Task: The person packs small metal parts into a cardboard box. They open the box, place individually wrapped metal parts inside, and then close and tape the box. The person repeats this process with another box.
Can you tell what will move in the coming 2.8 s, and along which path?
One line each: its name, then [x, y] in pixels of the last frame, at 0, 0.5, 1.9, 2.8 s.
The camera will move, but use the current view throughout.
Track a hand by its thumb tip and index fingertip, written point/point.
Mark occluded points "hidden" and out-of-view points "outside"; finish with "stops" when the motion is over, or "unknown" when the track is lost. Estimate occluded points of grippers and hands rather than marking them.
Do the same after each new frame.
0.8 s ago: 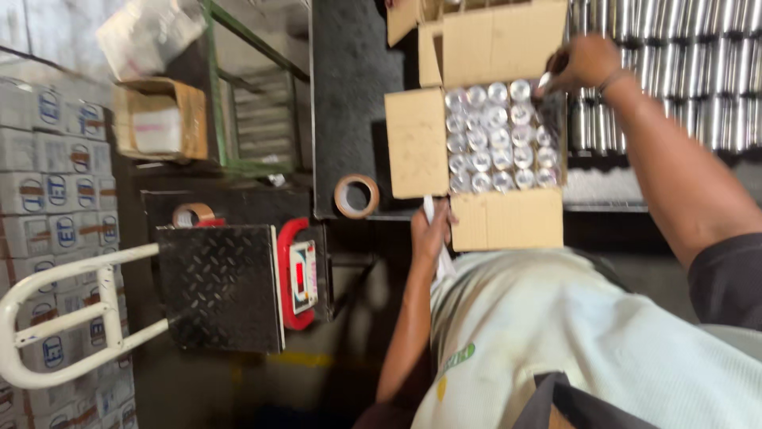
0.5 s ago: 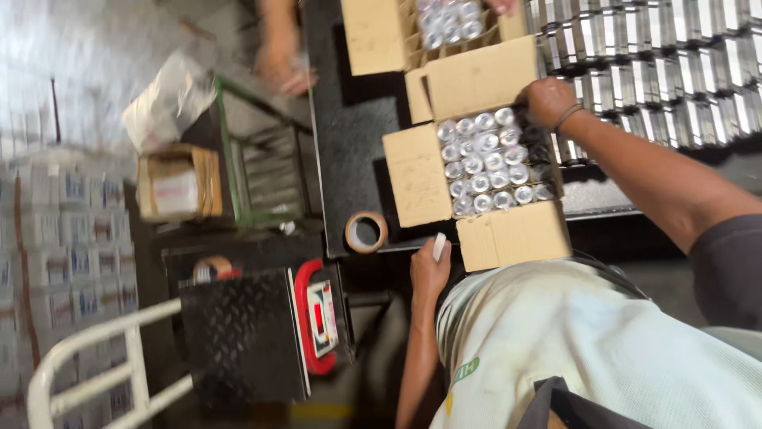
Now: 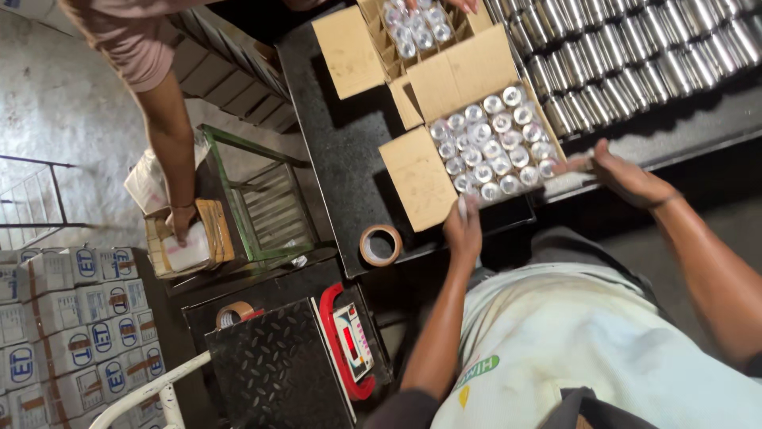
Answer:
cardboard box with white printed exterior: [492, 147] [480, 197] [486, 202] [489, 203]
small white plastic wrappers: [462, 210] [407, 213] [483, 199] hidden
left hand: [473, 204]/[464, 197] [446, 219]/[399, 210] [484, 200]/[465, 178] [495, 215]/[487, 182]
right hand: [568, 166]/[546, 177] [514, 195]/[528, 133] [495, 204]/[474, 173] [393, 274]/[388, 259]

